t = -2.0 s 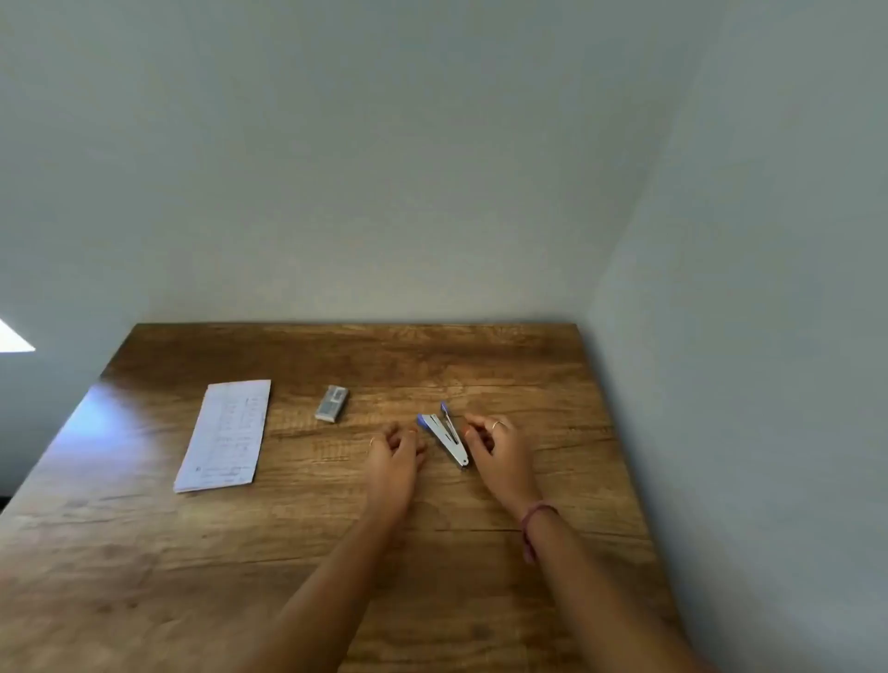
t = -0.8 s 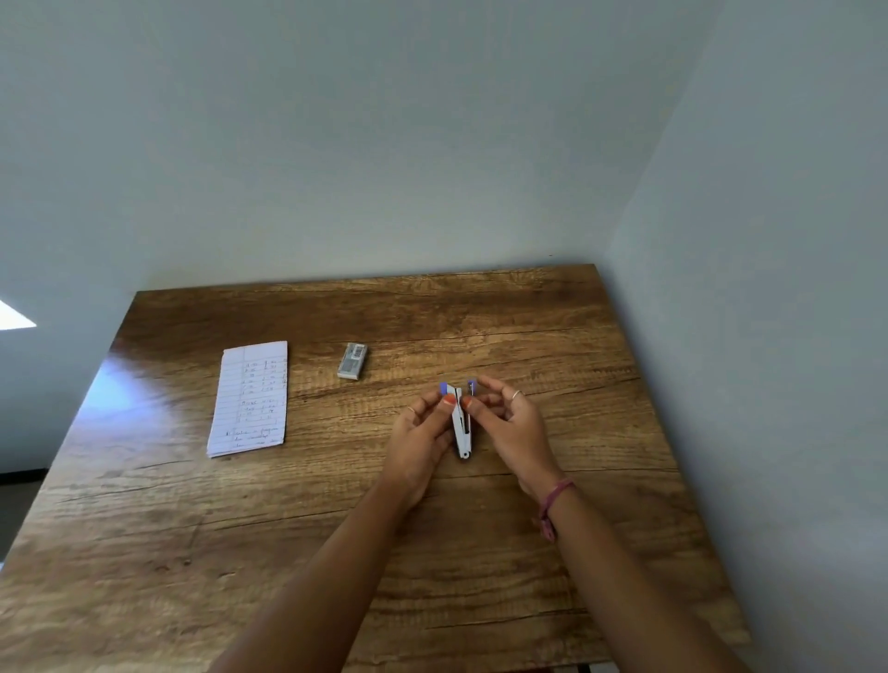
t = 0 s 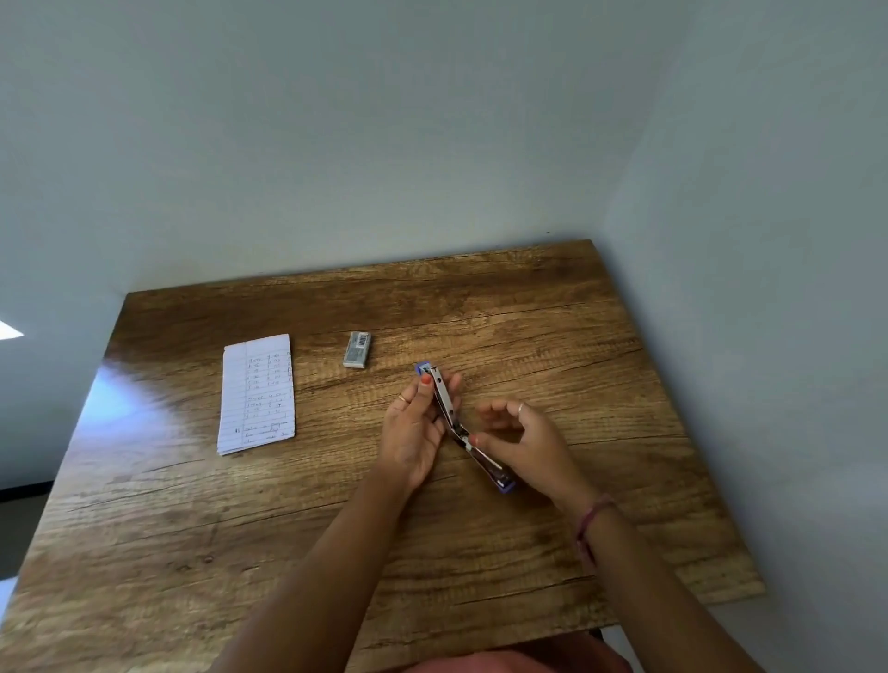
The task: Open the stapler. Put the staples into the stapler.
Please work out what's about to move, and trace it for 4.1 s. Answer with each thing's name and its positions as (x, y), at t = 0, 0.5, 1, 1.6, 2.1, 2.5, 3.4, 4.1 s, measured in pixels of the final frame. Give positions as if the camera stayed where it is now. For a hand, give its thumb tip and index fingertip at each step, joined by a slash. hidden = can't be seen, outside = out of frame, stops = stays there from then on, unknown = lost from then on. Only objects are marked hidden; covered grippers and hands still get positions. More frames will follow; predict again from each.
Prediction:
silver stapler with blue tips: (461, 432) (461, 444) (460, 433) (453, 411) (460, 419) (449, 411) (469, 423) (475, 423)
left hand: (430, 379)/(446, 372) (443, 392)/(453, 377) (441, 396)/(447, 376) (414, 377)/(418, 363) (429, 405)/(420, 380) (425, 413)/(408, 394) (469, 446)/(444, 434) (435, 422)/(448, 410)
right hand: (470, 435)/(477, 406) (443, 385)/(444, 377) (422, 391)/(443, 386) (500, 408)/(500, 393) (519, 415)/(513, 401) (541, 418)/(540, 403) (497, 408)/(511, 383) (467, 407)/(464, 378)

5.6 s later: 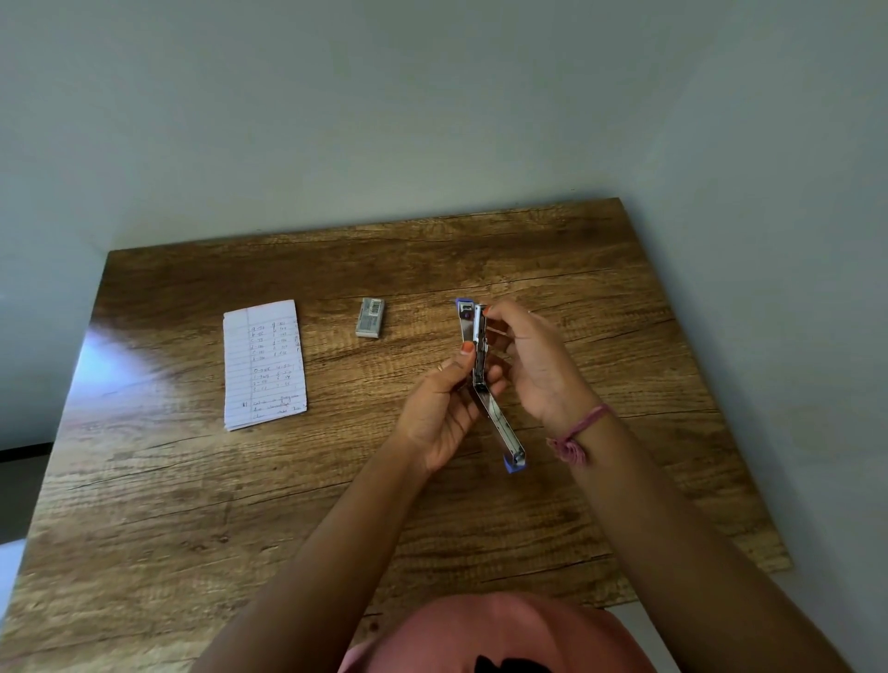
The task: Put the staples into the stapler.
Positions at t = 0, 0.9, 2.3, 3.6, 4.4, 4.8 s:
silver stapler with blue tips: (480, 384) (476, 389) (463, 384) (441, 383) (405, 382) (407, 381)
left hand: (472, 351)/(493, 350) (464, 359)/(486, 355) (454, 351)/(474, 347) (455, 349)/(457, 372) (411, 348)/(420, 359) (408, 346)/(415, 358)
right hand: (483, 311)/(470, 322) (468, 347)/(460, 350) (470, 377)/(463, 339) (474, 373)/(450, 369) (500, 353)/(473, 354) (521, 351)/(488, 346)

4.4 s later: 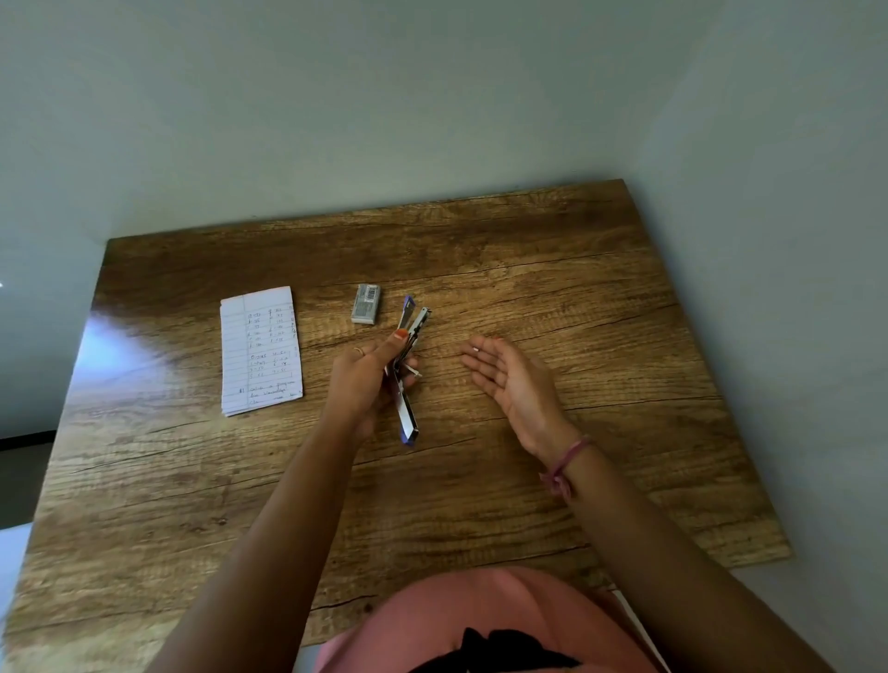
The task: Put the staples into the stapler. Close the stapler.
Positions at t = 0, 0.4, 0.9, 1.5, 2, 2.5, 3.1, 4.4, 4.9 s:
silver stapler with blue tips: (400, 368) (402, 367) (421, 353) (442, 338) (440, 316) (433, 314) (430, 314) (454, 289) (454, 291)
left hand: (405, 334)/(415, 346) (402, 332)/(410, 344) (415, 324)/(422, 334) (420, 310)/(425, 308) (419, 300)/(422, 285) (392, 314)/(395, 305) (351, 322)/(349, 306) (385, 314)/(335, 296) (380, 322)/(348, 308)
right hand: (496, 339)/(468, 340) (516, 337)/(484, 331) (429, 410)/(447, 385) (460, 389)/(466, 383) (442, 368)/(455, 361) (439, 366)/(456, 351) (450, 356)/(458, 343) (497, 317)/(515, 271) (478, 348)/(479, 322)

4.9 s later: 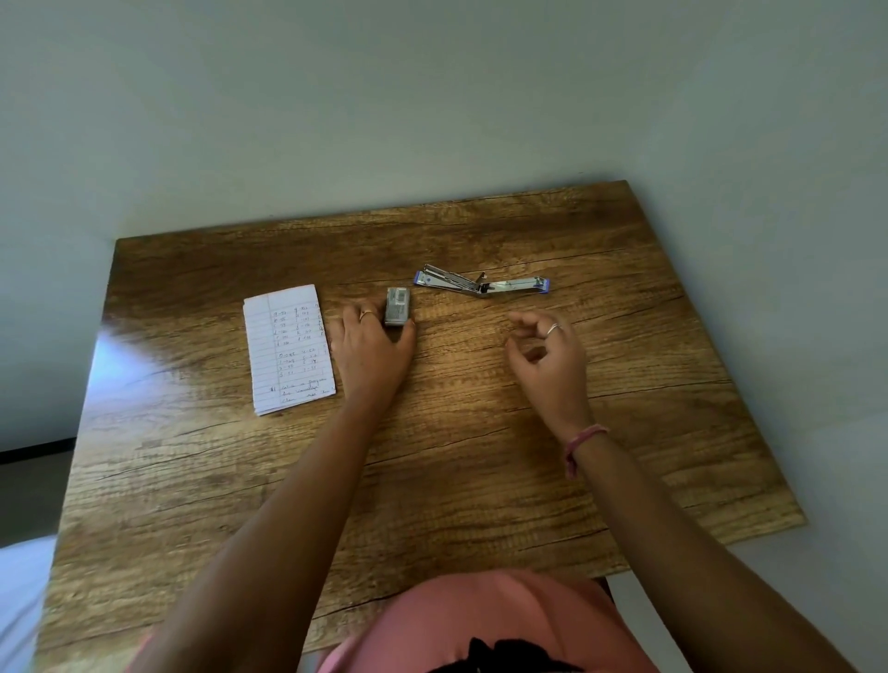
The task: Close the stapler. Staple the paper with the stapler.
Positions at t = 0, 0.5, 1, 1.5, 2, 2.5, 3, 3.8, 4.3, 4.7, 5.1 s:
small grey staple box: (397, 307) (447, 392) (450, 396) (448, 399) (460, 404) (455, 402) (437, 410) (460, 397) stops
short strip of staples: hidden hidden hidden hidden hidden hidden hidden hidden hidden (506, 347) (496, 365)
left hand: (409, 318)/(374, 305) (444, 415)/(424, 379) (444, 414)/(431, 378) (434, 420)/(425, 380) stops
right hand: (509, 340)/(510, 314) (452, 388)/(462, 375) (449, 392)/(467, 390) (459, 391)/(474, 397) (484, 389)/(500, 385) (446, 409)/(446, 403) (444, 394)/(450, 398) (542, 403)/(537, 401) (525, 355)/(519, 342) (508, 352)/(510, 343) (498, 366)/(498, 363)

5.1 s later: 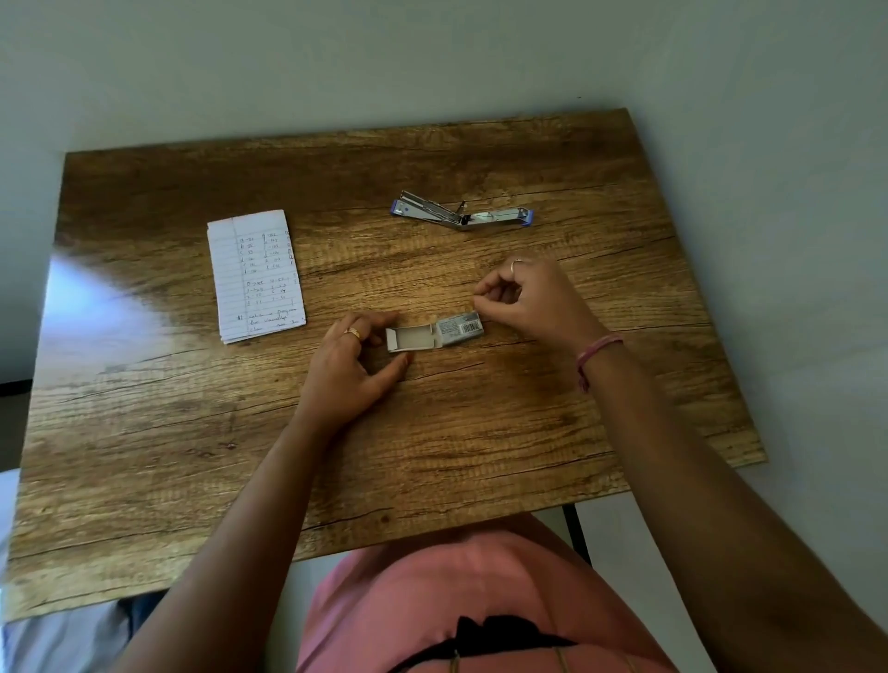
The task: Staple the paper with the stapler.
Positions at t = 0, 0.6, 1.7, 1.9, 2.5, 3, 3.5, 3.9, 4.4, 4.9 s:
small grey staple box: (436, 333) (430, 334) (437, 331) (435, 334) (428, 339) (428, 335) (422, 328) (418, 326) (378, 280) (352, 210)
short strip of staples: (517, 335) (517, 335) (517, 335) (517, 335) (517, 335) (517, 335) (517, 335) (517, 335) (514, 332) (508, 319)
short strip of staples: (473, 298) (434, 316) hidden hidden hidden hidden hidden hidden hidden hidden
left hand: (406, 358)/(397, 318) (405, 357)/(396, 317) (401, 357)/(396, 329) (403, 357)/(399, 328) (416, 362)/(397, 314) (415, 358)/(399, 323) (442, 341)/(394, 303) (439, 334)/(392, 301) (401, 288)/(361, 258) (363, 215)/(332, 176)
right hand: (474, 300)/(475, 297) (437, 314)/(432, 306) (472, 340)/(459, 307) (468, 341)/(454, 309) (444, 351)/(430, 317) (439, 352)/(430, 318) (436, 353)/(439, 290) (530, 316)/(525, 305) (520, 343)/(515, 325) (512, 331)/(513, 319)

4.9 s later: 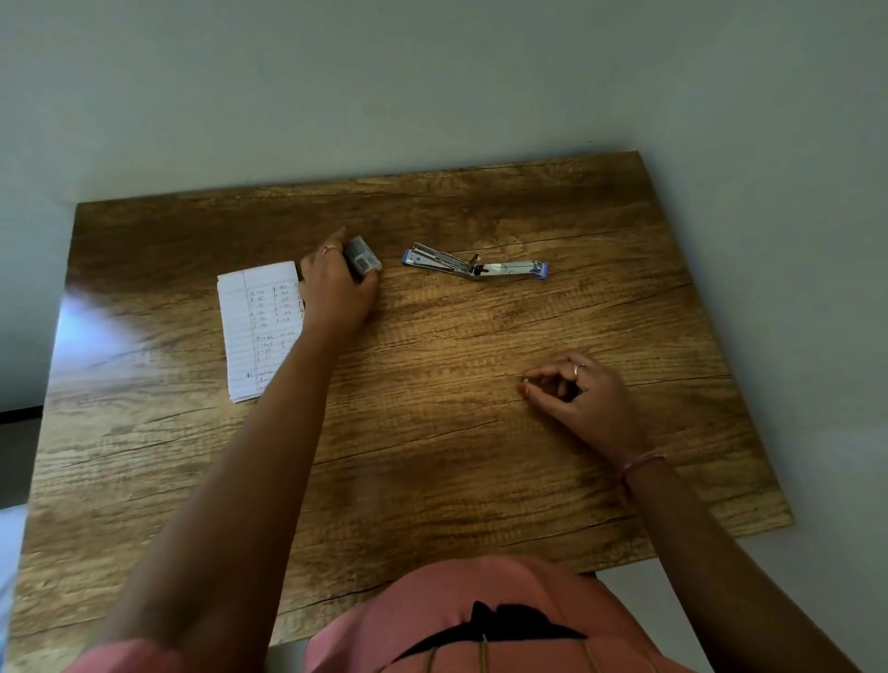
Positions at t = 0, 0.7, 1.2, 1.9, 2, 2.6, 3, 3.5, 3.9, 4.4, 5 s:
silver stapler with blue tips: (475, 268) (475, 269) (480, 271) (480, 318) (475, 344) (495, 428) (506, 461) (534, 476) (532, 486) (537, 497) (540, 492)
short strip of staples: (524, 380) (527, 333) (531, 327) (589, 269) (584, 274) (520, 380) (555, 408) (563, 411) (561, 414) (566, 426) (564, 427)
left hand: (374, 267)/(344, 227) (428, 262)/(424, 226) (440, 279)/(440, 247) (410, 277)/(429, 284) (416, 277)/(436, 284) (483, 353)/(512, 365) (520, 399)/(550, 401) (554, 421)/(562, 391) (557, 435)/(566, 411) (559, 435)/(562, 424) (562, 432)/(575, 420)
right hand: (528, 389)/(528, 375) (523, 342)/(527, 324) (529, 333)/(536, 320) (593, 270)/(594, 257) (590, 274)/(588, 262) (527, 382)/(523, 362) (575, 416)/(555, 388) (571, 408)/(569, 401) (565, 405)/(567, 393) (582, 421)/(568, 396) (581, 423)/(564, 406)

